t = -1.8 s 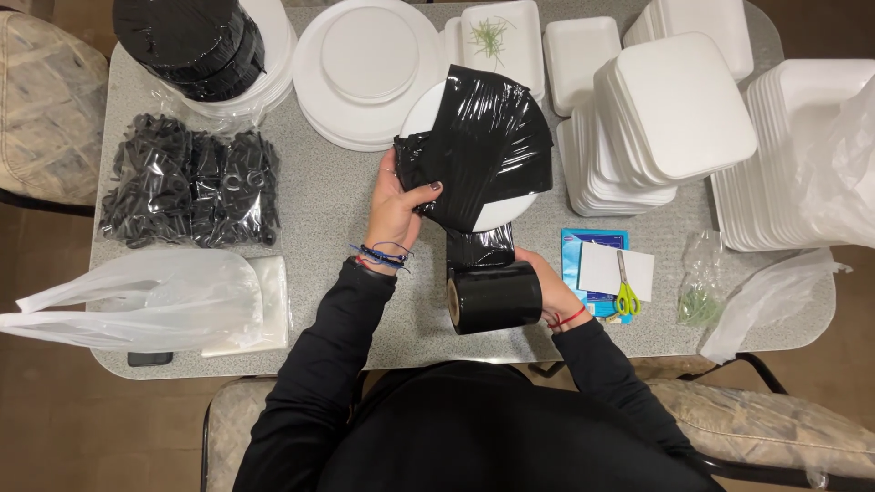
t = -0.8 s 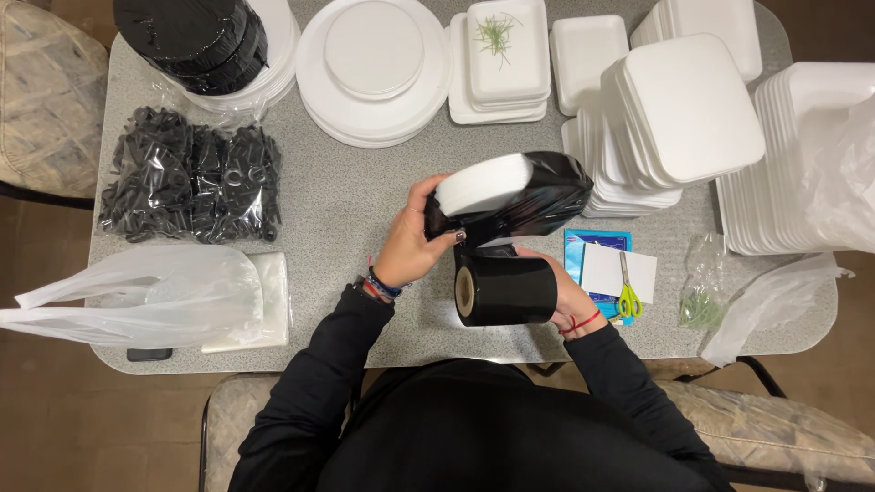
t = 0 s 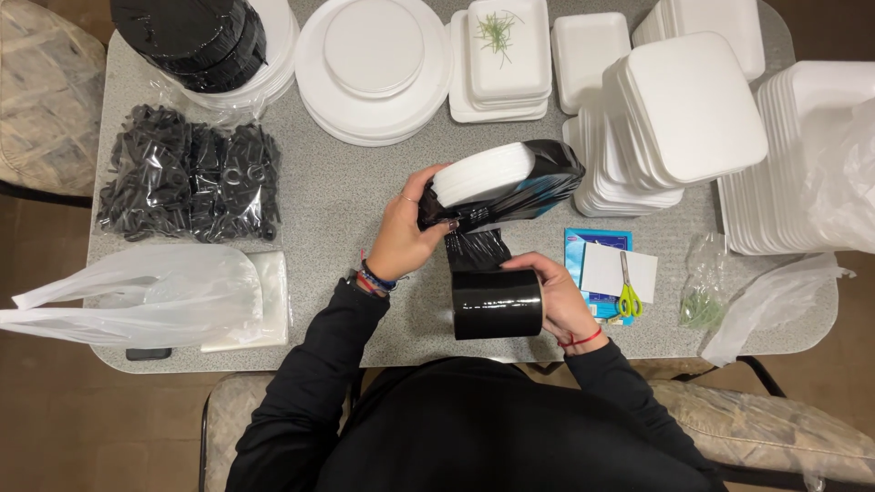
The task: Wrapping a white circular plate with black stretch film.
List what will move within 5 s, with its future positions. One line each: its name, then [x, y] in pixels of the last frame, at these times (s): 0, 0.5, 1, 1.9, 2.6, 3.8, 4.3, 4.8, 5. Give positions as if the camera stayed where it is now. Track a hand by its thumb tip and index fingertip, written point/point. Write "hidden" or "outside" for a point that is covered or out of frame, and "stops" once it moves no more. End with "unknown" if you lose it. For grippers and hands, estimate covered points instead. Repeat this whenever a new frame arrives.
round white foam plate stack with black wrap: [500, 184] [516, 226] [521, 243] [526, 234] [525, 200] [521, 183] [517, 168] [508, 168] [505, 165]
roll of black stretch film: [498, 303] [514, 294] [504, 302] [512, 309] [511, 293] [506, 303] [500, 309] [505, 316] [505, 314]
left hand: [454, 225]/[445, 167] [452, 241]/[465, 195] [420, 244]/[458, 202] [436, 240]/[456, 241] [433, 214]/[452, 212] [446, 210]/[451, 193] [448, 208]/[448, 181] [449, 209]/[442, 167] [450, 208]/[438, 164]
right hand: [509, 294]/[508, 268] [525, 283]/[528, 257] [533, 268]/[542, 225] [540, 265]/[543, 226] [524, 253]/[536, 203] [511, 273]/[519, 220] [519, 278]/[518, 230] [511, 293]/[503, 250] [512, 290]/[512, 269]

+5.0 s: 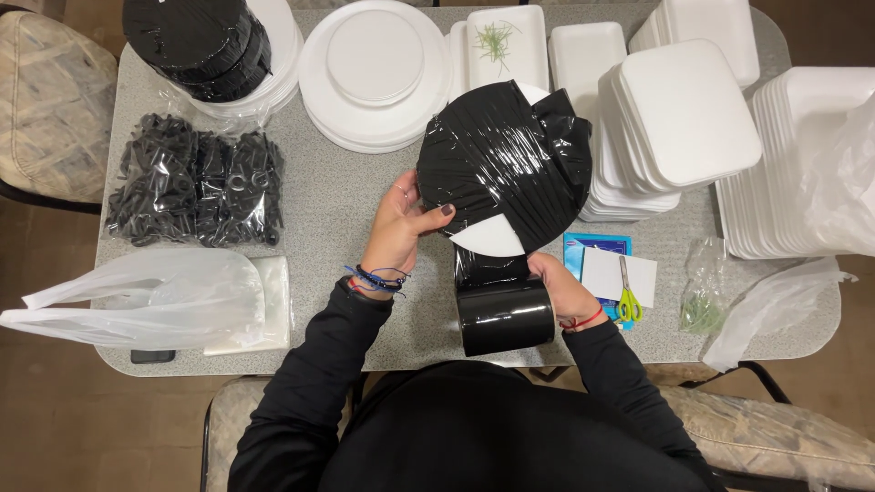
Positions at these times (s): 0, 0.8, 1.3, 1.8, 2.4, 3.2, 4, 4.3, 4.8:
round white foam plate stack with black wrap: [503, 168] [494, 172] [487, 176] [481, 190] [478, 197] [475, 176] [473, 167] [477, 179] [486, 196]
roll of black stretch film: [506, 317] [507, 315] [500, 304] [498, 306] [505, 307] [513, 302] [506, 295] [504, 298] [522, 302]
left hand: [449, 210]/[438, 168] [447, 220]/[426, 170] [450, 233]/[403, 137] [437, 226]/[414, 155] [431, 216]/[431, 166] [432, 206]/[424, 150] [435, 201]/[439, 140] [434, 206]/[449, 152] [437, 224]/[458, 176]
right hand: [513, 292]/[513, 272] [512, 286]/[508, 266] [512, 280]/[514, 267] [510, 289]/[500, 259] [532, 278]/[519, 254] [521, 281]/[508, 254] [525, 279]/[508, 261] [527, 284]/[507, 254] [535, 278]/[516, 255]

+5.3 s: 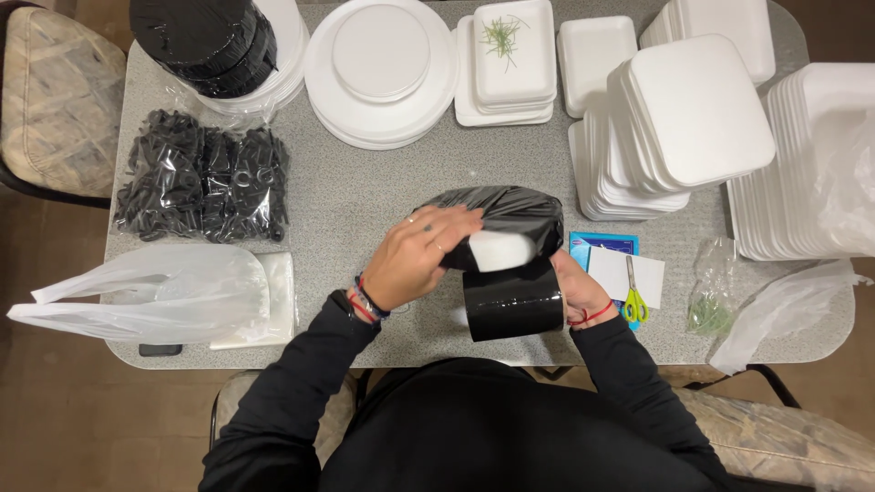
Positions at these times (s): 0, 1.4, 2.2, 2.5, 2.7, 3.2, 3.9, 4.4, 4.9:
round white foam plate stack with black wrap: [489, 230] [485, 236] [483, 177] [484, 170] [485, 160] [479, 158] [477, 144] [468, 144] [485, 165]
roll of black stretch film: [514, 302] [502, 314] [504, 272] [507, 273] [493, 272] [501, 281] [494, 298] [498, 306] [499, 298]
left hand: [439, 256]/[476, 221] [422, 241]/[444, 229] [417, 198]/[434, 185] [422, 194]/[431, 181] [425, 193]/[427, 166] [426, 195]/[421, 164] [428, 190]/[419, 157] [427, 193]/[410, 151] [444, 210]/[422, 160]
right hand: [530, 289]/[514, 241] [531, 303]/[519, 273] [529, 250]/[525, 225] [523, 249]/[523, 214] [519, 259]/[511, 227] [517, 265]/[504, 232] [507, 279]/[496, 251] stops

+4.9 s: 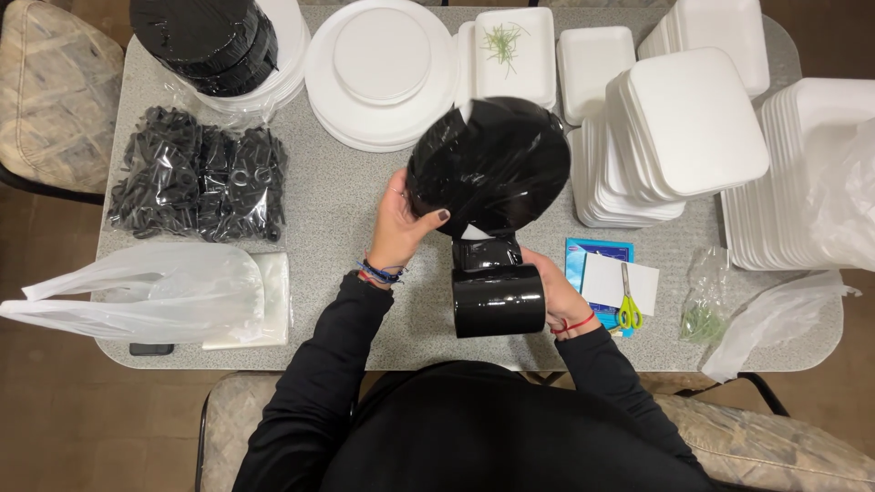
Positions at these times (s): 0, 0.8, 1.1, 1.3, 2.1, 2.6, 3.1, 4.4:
round white foam plate stack with black wrap: [488, 168] [512, 239] [507, 259] [501, 267] [522, 266] [523, 249] [518, 227] [486, 169]
roll of black stretch film: [499, 301] [493, 296] [485, 310] [491, 313] [514, 327] [528, 336] [492, 307] [495, 296]
left hand: [446, 212]/[425, 161] [444, 260]/[455, 224] [427, 236]/[428, 210] [424, 259]/[433, 257] [446, 274]/[466, 254] [449, 267]/[465, 237] [449, 252]/[457, 213] [436, 213]/[436, 181]
right hand: [503, 286]/[490, 254] [510, 270]/[512, 230] [524, 260]/[515, 234] [533, 257]/[518, 232] [540, 260]/[530, 237] [541, 315]/[532, 288] [530, 252]/[526, 228] [507, 274]/[500, 260]

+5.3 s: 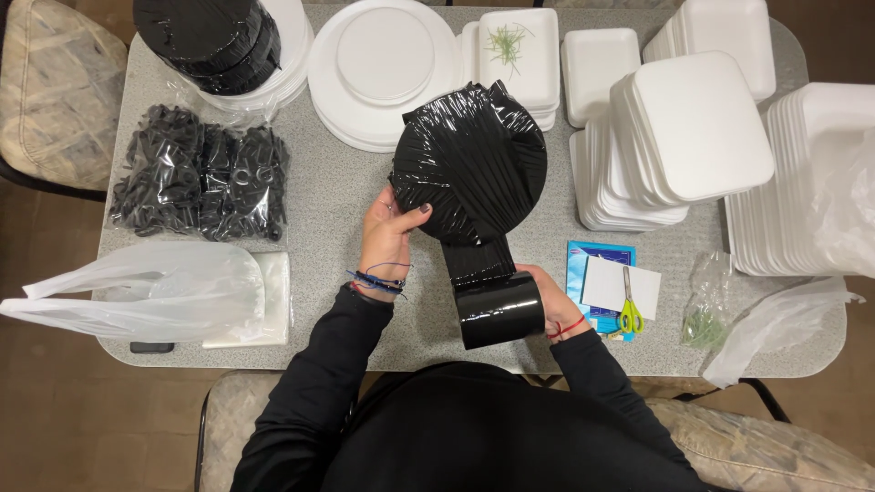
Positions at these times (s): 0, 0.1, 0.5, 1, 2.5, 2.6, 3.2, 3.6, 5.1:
round white foam plate stack with black wrap: [469, 165] [466, 163] [473, 170] [472, 194] [475, 227] [474, 225] [484, 213] [484, 214] [490, 223]
roll of black stretch film: [500, 310] [499, 308] [510, 294] [512, 297] [501, 285] [501, 288] [498, 288] [513, 297] [496, 301]
left hand: [426, 208]/[415, 175] [426, 207]/[413, 171] [437, 219]/[419, 186] [440, 254]/[391, 160] [446, 256]/[453, 214] [443, 253]/[448, 211] [434, 245]/[458, 209] [427, 239]/[464, 211] [437, 242]/[451, 234]
right hand: [504, 289]/[491, 272] [508, 285]/[498, 264] [525, 269]/[508, 248] [523, 272]/[508, 254] [517, 266]/[509, 253] [522, 270]/[512, 246] [525, 279]/[510, 255] [529, 279]/[513, 259] [521, 296]/[508, 265]

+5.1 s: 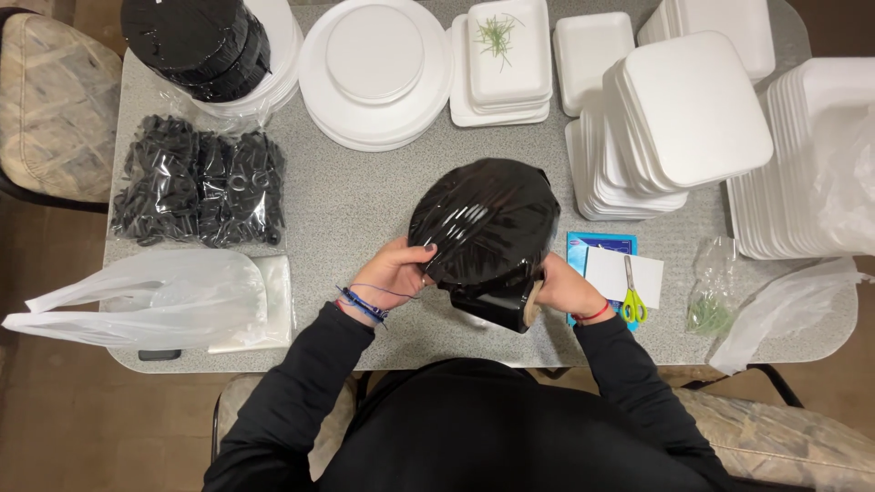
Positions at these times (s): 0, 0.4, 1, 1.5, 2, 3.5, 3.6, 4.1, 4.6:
round white foam plate stack with black wrap: [484, 224] [488, 205] [474, 182] [460, 168] [451, 166] [474, 222] [476, 223] [451, 228] [423, 247]
roll of black stretch film: [495, 301] [491, 294] [481, 290] [480, 302] [481, 320] [465, 316] [466, 317] [498, 318] [512, 282]
left hand: [430, 246]/[445, 236] [429, 243]/[450, 224] [431, 234]/[440, 207] [430, 223]/[423, 186] [431, 221]/[412, 183] [456, 255]/[451, 202] [455, 254]/[493, 231] [460, 265]/[488, 249] [457, 271]/[465, 238]
right hand: [520, 296]/[506, 264] [511, 279]/[512, 246] [502, 276]/[498, 256] [490, 285]/[483, 260] [483, 300]/[474, 260] [479, 310]/[469, 287] [481, 311]/[471, 287] [507, 302]/[486, 276] [520, 265]/[494, 255]

